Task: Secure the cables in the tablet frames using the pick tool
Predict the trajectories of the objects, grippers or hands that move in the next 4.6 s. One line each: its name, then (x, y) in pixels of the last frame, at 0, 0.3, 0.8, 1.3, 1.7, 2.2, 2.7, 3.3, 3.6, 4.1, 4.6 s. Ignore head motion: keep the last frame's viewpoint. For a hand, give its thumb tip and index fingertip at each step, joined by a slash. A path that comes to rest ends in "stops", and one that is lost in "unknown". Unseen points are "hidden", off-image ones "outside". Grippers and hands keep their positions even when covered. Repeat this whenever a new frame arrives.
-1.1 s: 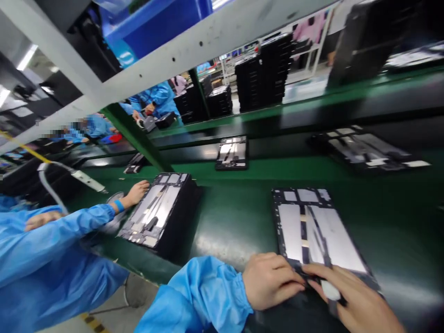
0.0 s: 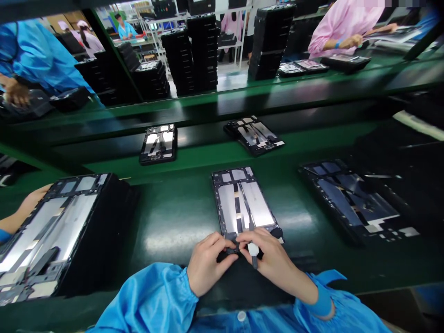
black tweezers with white label: (253, 250) (253, 250) (251, 248) (252, 248) (253, 249) (251, 248) (280, 256) (282, 254) (284, 256) (268, 261) (264, 257)
left hand: (234, 252)/(235, 249) (235, 251)/(235, 253) (231, 256)/(235, 251) (225, 258)/(234, 251) (227, 259)/(234, 252) (225, 259)/(237, 250) (228, 256)/(237, 248) (228, 255)/(237, 248) (224, 257)/(236, 251) (224, 259)/(234, 253) (226, 284)/(238, 279)
right hand: (244, 246)/(236, 245) (244, 247)/(236, 246) (244, 245)/(234, 242) (246, 246)/(235, 242) (244, 247)/(235, 242) (246, 247)/(234, 240) (266, 250)/(251, 234) (262, 247)/(258, 251) (264, 248)/(256, 245) (254, 259)/(247, 257) (247, 258)/(245, 259)

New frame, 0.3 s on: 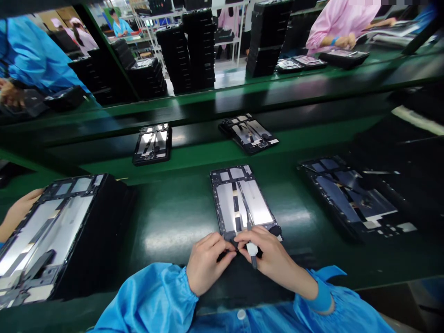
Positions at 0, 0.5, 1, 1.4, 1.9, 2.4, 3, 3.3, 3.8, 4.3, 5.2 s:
black tweezers with white label: (252, 249) (249, 246) (251, 246) (251, 247) (250, 247) (279, 254) (281, 252) (283, 254) (267, 259) (263, 255) (255, 252)
left hand: (233, 250)/(233, 252) (230, 255)/(234, 250) (224, 257)/(233, 250) (225, 258)/(233, 250) (224, 258)/(235, 249) (227, 255)/(236, 247) (227, 254)/(236, 247) (223, 256)/(235, 250) (222, 258)/(233, 252) (226, 283)/(237, 278) (226, 285)/(238, 280)
right hand: (242, 246)/(235, 245) (243, 244)/(232, 241) (244, 245)/(233, 241) (243, 246)/(233, 241) (244, 246)/(232, 239) (265, 248)/(250, 232) (261, 245)/(256, 249) (262, 247)/(255, 243) (253, 257)/(246, 256) (246, 256)/(244, 258) (241, 254)/(246, 260)

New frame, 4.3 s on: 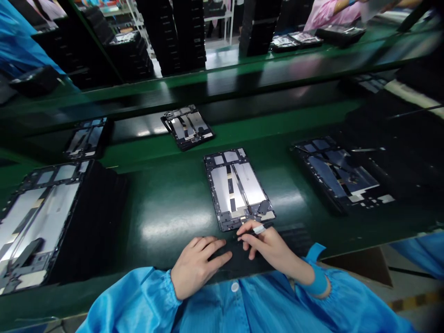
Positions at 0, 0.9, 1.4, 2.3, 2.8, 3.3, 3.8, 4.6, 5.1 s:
black tweezers with white label: (255, 231) (248, 229) (238, 195) (237, 195) (255, 200) (256, 201) (256, 200) (273, 193) (267, 192)
open tablet frame with cables: (237, 188) (237, 188) (237, 188) (237, 188) (237, 188) (237, 188) (237, 188) (210, 110) (176, 102)
open tablet frame with cables: (187, 126) (187, 126) (187, 126) (187, 126) (187, 126) (187, 126) (187, 126) (187, 126) (114, 133)
left hand: (221, 259)/(231, 253) (222, 260)/(232, 255) (217, 235)/(224, 229) (215, 237)/(226, 228) (215, 232)/(226, 225) (217, 232)/(229, 224) (221, 230)/(233, 221) (216, 139)/(214, 134) (125, 138)/(122, 141)
right hand: (239, 233)/(237, 235) (235, 232)/(240, 237) (223, 205)/(231, 205) (223, 206)/(230, 206) (243, 204)/(247, 209) (242, 205)/(246, 210) (242, 204)/(247, 211) (260, 189)/(258, 188) unknown

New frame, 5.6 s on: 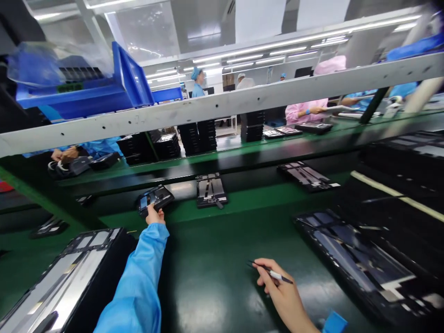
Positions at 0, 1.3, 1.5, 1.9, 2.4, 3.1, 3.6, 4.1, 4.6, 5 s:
black tweezers with white label: (272, 273) (305, 302) (295, 315) (248, 314) (250, 314) (249, 314) (276, 319) (282, 319) (267, 332) (274, 332)
open tablet frame with cables: (155, 200) (240, 263) (239, 263) (239, 259) stops
left hand: (155, 199)/(157, 201) (219, 317)/(221, 290) (226, 315)/(228, 302) (230, 309)/(233, 305) (232, 316)/(233, 319) (218, 330)/(233, 318) (228, 328)/(236, 317) (225, 327)/(236, 317) (222, 330)/(233, 320) outside
right hand: (258, 267)/(253, 263) (286, 308)/(280, 285) (274, 308)/(266, 291) (238, 308)/(225, 302) (241, 312)/(228, 302) (247, 312)/(228, 297) (260, 308)/(247, 297) (266, 314)/(262, 318) (252, 329)/(243, 327) outside

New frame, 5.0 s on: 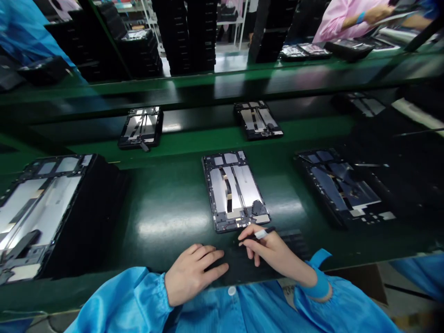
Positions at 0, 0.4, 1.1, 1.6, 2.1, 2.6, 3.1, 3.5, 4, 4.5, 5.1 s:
black tweezers with white label: (258, 235) (242, 239) (241, 199) (237, 199) (237, 199) (254, 205) (255, 203) (254, 204) (255, 203) (253, 204) (264, 203)
left hand: (218, 270)/(228, 265) (218, 270)/(230, 264) (216, 237)/(223, 232) (216, 236)/(221, 232) (214, 237)/(224, 230) (214, 235)/(225, 229) (215, 236)/(224, 230) (215, 235)/(224, 229) (214, 235)/(227, 227) (221, 234)/(230, 225) (229, 233)/(232, 223)
right hand: (241, 239)/(239, 241) (229, 247)/(233, 249) (225, 209)/(233, 210) (222, 210)/(229, 211) (223, 209)/(229, 210) (242, 210)/(243, 215) (240, 207)/(245, 212) (241, 210)/(244, 214) (240, 209)/(245, 212) (239, 208)/(244, 213) (249, 202)/(254, 208)

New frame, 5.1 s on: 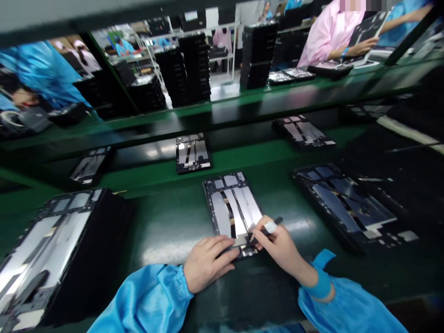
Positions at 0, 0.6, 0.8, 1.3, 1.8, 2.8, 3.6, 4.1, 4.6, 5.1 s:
black tweezers with white label: (268, 228) (259, 218) (254, 218) (263, 211) (271, 210) (240, 254) (236, 256) (246, 259) (258, 258) (267, 255)
open tablet frame with cables: (234, 211) (226, 139) stops
open tablet frame with cables: (193, 153) (193, 153) (184, 149) (189, 177) (232, 221) (234, 211) stops
left hand: (234, 264)/(237, 252) (206, 153)/(202, 148) (170, 155)/(165, 153) (170, 180)/(167, 183) (213, 263)/(207, 226) (225, 252)/(227, 252) (212, 269)/(225, 257) (214, 268)/(226, 256) stops
right hand: (252, 228)/(258, 234) (248, 215)/(242, 216) (242, 216)/(237, 217) (256, 206)/(245, 200) (262, 205)/(256, 198) (233, 249)/(224, 249) (245, 258)/(222, 252) (239, 253)/(225, 248) (241, 255)/(239, 254) (251, 251)/(249, 256)

